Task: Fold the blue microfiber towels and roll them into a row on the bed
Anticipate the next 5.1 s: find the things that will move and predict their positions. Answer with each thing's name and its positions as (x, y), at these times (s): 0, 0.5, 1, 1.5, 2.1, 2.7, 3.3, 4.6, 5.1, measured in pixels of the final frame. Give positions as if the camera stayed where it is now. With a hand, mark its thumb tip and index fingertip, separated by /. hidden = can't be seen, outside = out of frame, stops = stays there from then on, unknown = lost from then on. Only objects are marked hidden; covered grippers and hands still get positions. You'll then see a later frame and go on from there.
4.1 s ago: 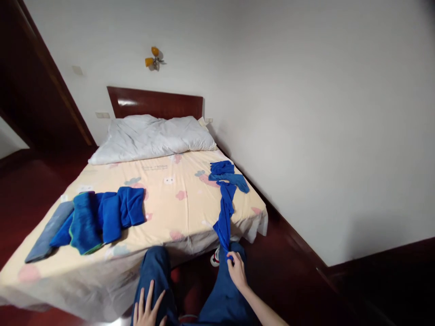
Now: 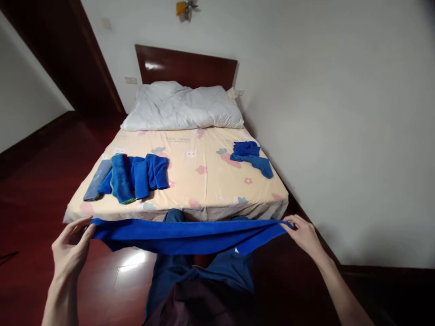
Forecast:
blue microfiber towel: (189, 236) (200, 234) (220, 210) (217, 158) (215, 181) (213, 183) (211, 185) (209, 185) (207, 185)
right hand: (281, 223)/(283, 225) (306, 243)/(305, 245) (291, 186)/(290, 187) (277, 170)/(274, 168) (261, 196)/(260, 197) (220, 189)/(219, 181) (242, 187)/(245, 182) (244, 172)/(245, 168) (245, 175)/(245, 171)

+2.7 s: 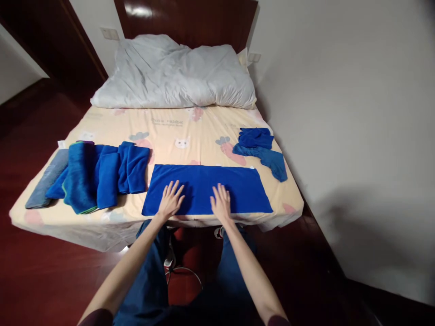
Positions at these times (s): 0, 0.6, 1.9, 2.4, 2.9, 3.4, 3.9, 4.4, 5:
left hand: (182, 196)/(183, 186) (164, 179)/(157, 169) (170, 172)/(166, 163) (171, 172)/(166, 163) (170, 172)/(167, 163) (170, 172)/(166, 162) (169, 173)/(165, 164) (155, 220)/(150, 207) (177, 240)/(168, 224)
right hand: (212, 198)/(212, 187) (242, 192)/(247, 185) (247, 172)/(249, 165) (248, 176)/(249, 170) (258, 164)/(258, 165) (252, 167)/(256, 162) (262, 209)/(270, 202) (241, 249)/(242, 239) (222, 235)/(219, 233)

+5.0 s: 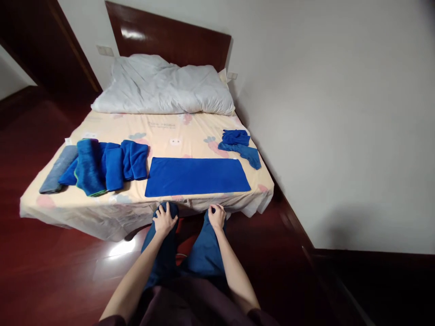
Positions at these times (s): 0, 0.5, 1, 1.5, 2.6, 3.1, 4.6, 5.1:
blue microfiber towel: (197, 176) (197, 176) (197, 176) (197, 176) (201, 175) (203, 175) (200, 158) (195, 169)
left hand: (176, 214)/(168, 203) (177, 211)/(168, 200) (177, 210)/(167, 200) (177, 209)/(167, 199) (202, 160)/(202, 158) (202, 156)/(202, 155) (167, 121)/(165, 118) (149, 141)/(151, 138)
right hand: (212, 207)/(210, 206) (209, 199)/(207, 197) (207, 202)/(206, 190) (207, 204)/(206, 191) (208, 202)/(206, 189) (210, 203)/(208, 192) (246, 146)/(250, 141) (246, 165)/(247, 162)

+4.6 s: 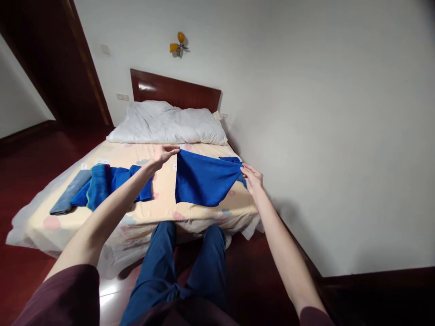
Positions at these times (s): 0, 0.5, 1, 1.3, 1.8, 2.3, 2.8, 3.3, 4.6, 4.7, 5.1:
blue microfiber towel: (205, 177) (202, 185) (190, 203) (191, 165) (184, 195) (184, 196) (185, 198) (185, 198) (186, 193) stops
left hand: (182, 150)/(179, 148) (171, 163)/(170, 161) (168, 168)/(165, 168) (167, 145)/(166, 144) (163, 211)/(163, 209) (161, 212)/(160, 212) (173, 180)/(170, 180) (168, 176)/(168, 175) (168, 218)/(173, 211) (168, 218)/(172, 211) (166, 213)/(171, 211)
right hand: (240, 168)/(243, 164) (241, 182)/(242, 180) (226, 175)/(228, 175) (222, 157)/(225, 155) (202, 208)/(205, 211) (204, 208)/(207, 207) (201, 183)/(202, 184) (201, 179)/(201, 180) (206, 217)/(202, 211) stops

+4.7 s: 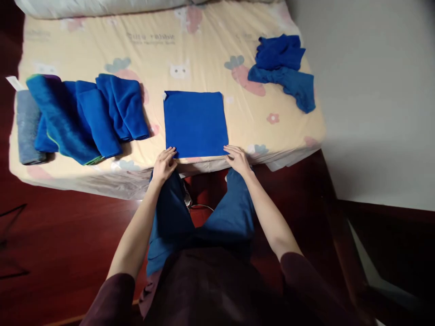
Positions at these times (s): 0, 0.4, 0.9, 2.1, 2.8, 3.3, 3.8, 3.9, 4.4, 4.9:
blue microfiber towel: (196, 124) (195, 125) (197, 130) (195, 133) (196, 130) (196, 137) stops
left hand: (175, 161)/(178, 151) (170, 156)/(177, 152) (171, 158)/(177, 154) (174, 161)/(175, 151) (173, 157)/(179, 146) (168, 164)/(174, 153) (167, 156)/(166, 152) (167, 156)/(166, 152) (166, 158)/(163, 151) (177, 162)/(178, 147)
right hand: (228, 155)/(222, 149) (230, 153)/(220, 147) (230, 153)/(224, 145) (233, 151)/(231, 141) (229, 150)/(222, 141) (232, 151)/(229, 145) (231, 145)/(229, 147) (231, 144)/(229, 147) (238, 145)/(235, 144) (226, 154)/(222, 143)

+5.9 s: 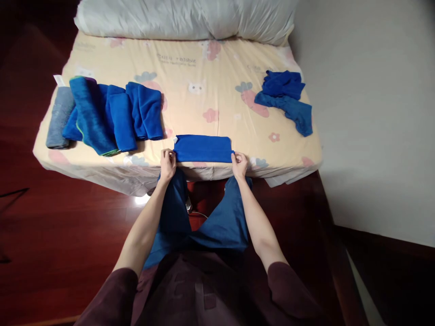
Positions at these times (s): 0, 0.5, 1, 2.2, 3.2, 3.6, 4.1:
blue microfiber towel: (203, 149) (204, 149) (203, 148) (202, 153) (201, 154) (198, 148) (152, 121)
left hand: (174, 154)/(175, 153) (173, 156)/(175, 153) (180, 162)/(183, 149) (172, 150)/(172, 146) (186, 152)/(182, 158) (182, 133)/(178, 132) (146, 101)/(151, 91)
right hand: (233, 154)/(234, 154) (239, 155)/(239, 155) (227, 162)/(226, 151) (231, 150)/(231, 153) (222, 158)/(218, 148) (219, 161)/(213, 152) (154, 149)/(155, 130)

